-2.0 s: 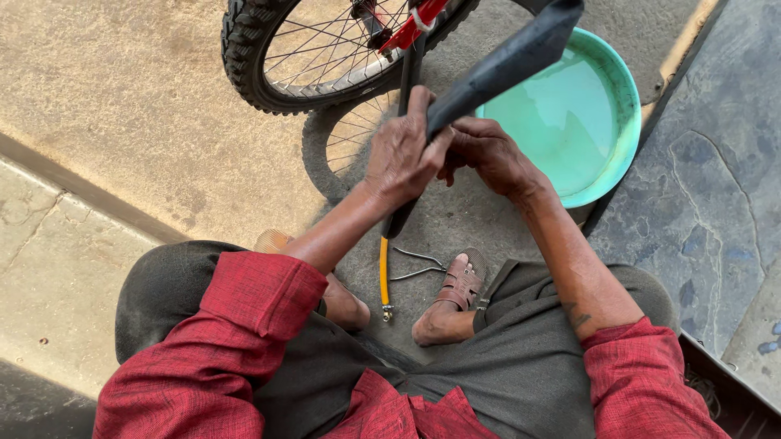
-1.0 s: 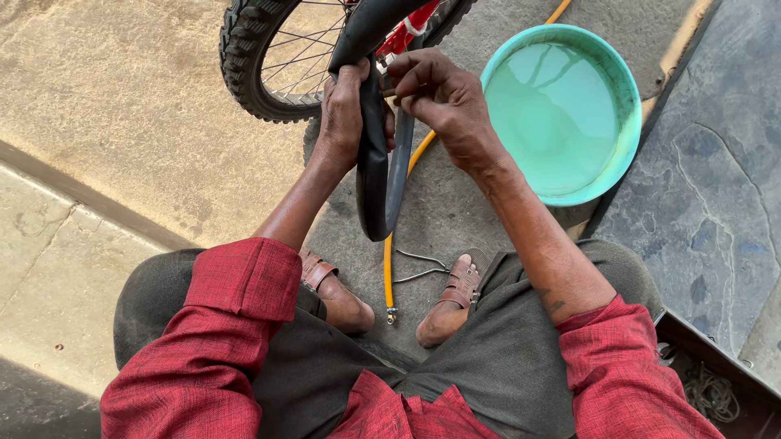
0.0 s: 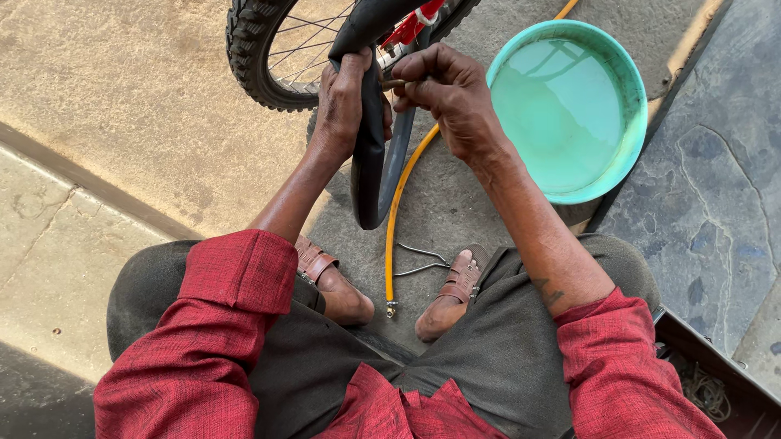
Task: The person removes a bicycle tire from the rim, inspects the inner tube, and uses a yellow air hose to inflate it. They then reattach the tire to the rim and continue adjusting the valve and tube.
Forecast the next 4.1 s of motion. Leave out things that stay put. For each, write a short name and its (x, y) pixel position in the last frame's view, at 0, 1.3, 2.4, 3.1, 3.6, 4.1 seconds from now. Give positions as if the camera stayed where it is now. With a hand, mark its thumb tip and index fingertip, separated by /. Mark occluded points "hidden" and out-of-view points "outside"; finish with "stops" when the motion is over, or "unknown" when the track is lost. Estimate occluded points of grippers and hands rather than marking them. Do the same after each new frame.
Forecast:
black rubber inner tube: (370, 137) (315, 98) stops
small brass valve pin: (400, 83) (454, 65) (399, 40) (413, 61) hidden hidden
left hand: (356, 46)/(377, 82) (324, 15)/outside (386, 31)/(394, 36) (401, 49)/(408, 47) (382, 32)/(395, 37) outside
right hand: (402, 83)/(399, 74) (458, 69)/(468, 65) (406, 57)/(408, 74) (416, 66)/(410, 83) (396, 67)/(405, 72) (401, 127)/(405, 136)

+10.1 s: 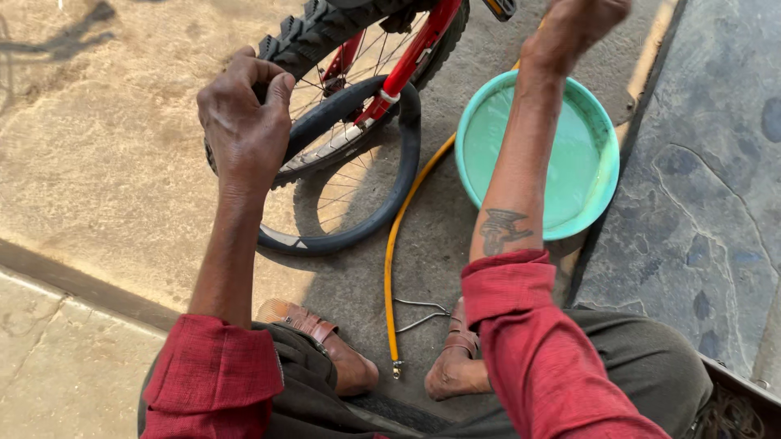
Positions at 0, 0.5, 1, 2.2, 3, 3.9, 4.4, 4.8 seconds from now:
small brass valve pin: hidden hidden (478, 179) hidden hidden hidden (429, 164) hidden
tiny black rubber valve sleeve: hidden hidden hidden hidden hidden hidden (420, 170) (425, 151)
left hand: (281, 76)/(277, 85) (271, 71)/(272, 81) (330, 79)/(338, 95) unknown

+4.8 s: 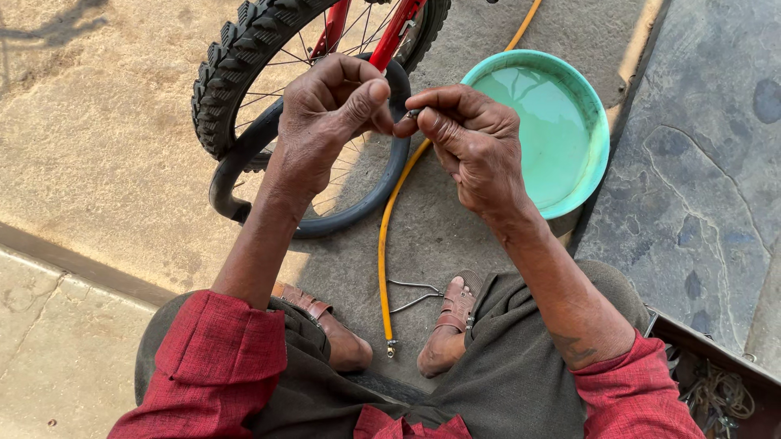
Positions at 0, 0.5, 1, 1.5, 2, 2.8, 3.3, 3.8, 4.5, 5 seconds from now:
tiny black rubber valve sleeve: (412, 113) (420, 100) (423, 97) (425, 93) (428, 89) (414, 96) (410, 97) (406, 103) (402, 99) (399, 97)
left hand: (380, 94)/(385, 87) (418, 121)/(420, 109) (346, 80)/(345, 82) (391, 104)/(391, 88) (401, 104)/(398, 90) (401, 106)/(400, 93) (397, 103)/(397, 91) (395, 101)/(399, 99) (392, 102)/(400, 97) (388, 96)/(389, 98)
right hand: (429, 116)/(416, 106) (433, 100)/(426, 96) (504, 166)/(502, 168) (504, 137)/(503, 135) (437, 90)/(431, 82) (424, 99)/(419, 91) (416, 102)/(415, 90) (415, 106)/(412, 103) (413, 97)/(413, 95) (407, 100)/(407, 96)

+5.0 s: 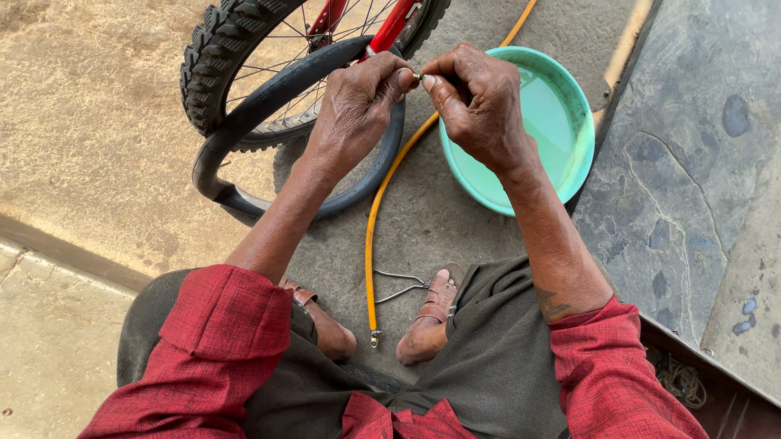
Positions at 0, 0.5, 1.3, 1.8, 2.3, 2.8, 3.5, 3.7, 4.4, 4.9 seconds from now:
left hand: (409, 74)/(408, 78) (403, 73)/(398, 87) (403, 66)/(402, 89) (401, 52)/(400, 78) (404, 58)/(407, 82) (412, 61)/(408, 75) (413, 70)/(414, 49) (411, 71)/(414, 51) (415, 71)/(412, 64) (409, 74)/(407, 71)
right hand: (428, 81)/(428, 76) (424, 85)/(423, 79) (418, 79)/(418, 79) (420, 75)/(416, 68) (419, 74)/(420, 72) (419, 74)/(420, 77) (437, 65)/(427, 59) (432, 66)/(426, 62) (428, 71)/(428, 71) (411, 82)/(415, 75)

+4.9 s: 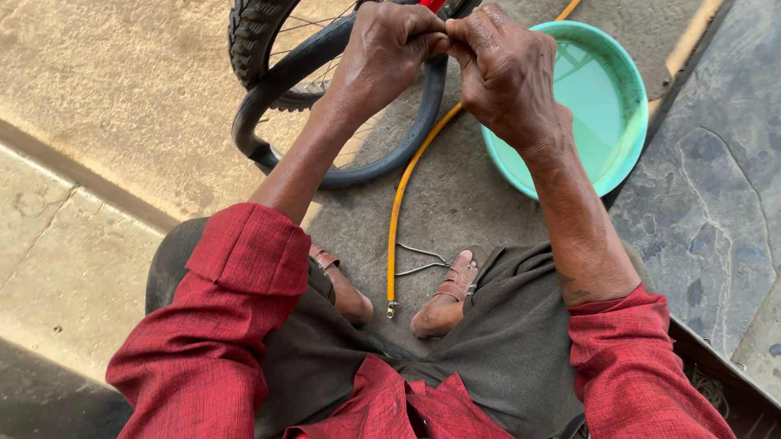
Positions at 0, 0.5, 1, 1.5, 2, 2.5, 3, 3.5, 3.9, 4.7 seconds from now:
black rubber inner tube: (338, 95) (337, 93) (358, 90) (453, 96) (445, 95) (423, 78) (425, 89) (428, 64) (419, 49) (438, 40)
left hand: (447, 38)/(445, 35) (240, 121)/(221, 105) (305, 97)/(290, 98) (429, 14)/(431, 32) (436, 25)/(436, 47) (426, 22)/(420, 53) (433, 33)/(430, 55) (450, 49)/(451, 62) (446, 49)/(448, 66) (462, 60)/(448, 77)
right hand: (449, 45)/(453, 37) (511, 24)/(503, 54) (537, 11)/(531, 8) (503, 31)/(500, 16) (488, 52)/(492, 35) (462, 45)/(457, 36) (458, 51)/(456, 59) (463, 24)/(463, 37) (456, 16)/(453, 14) (464, 23)/(468, 31)

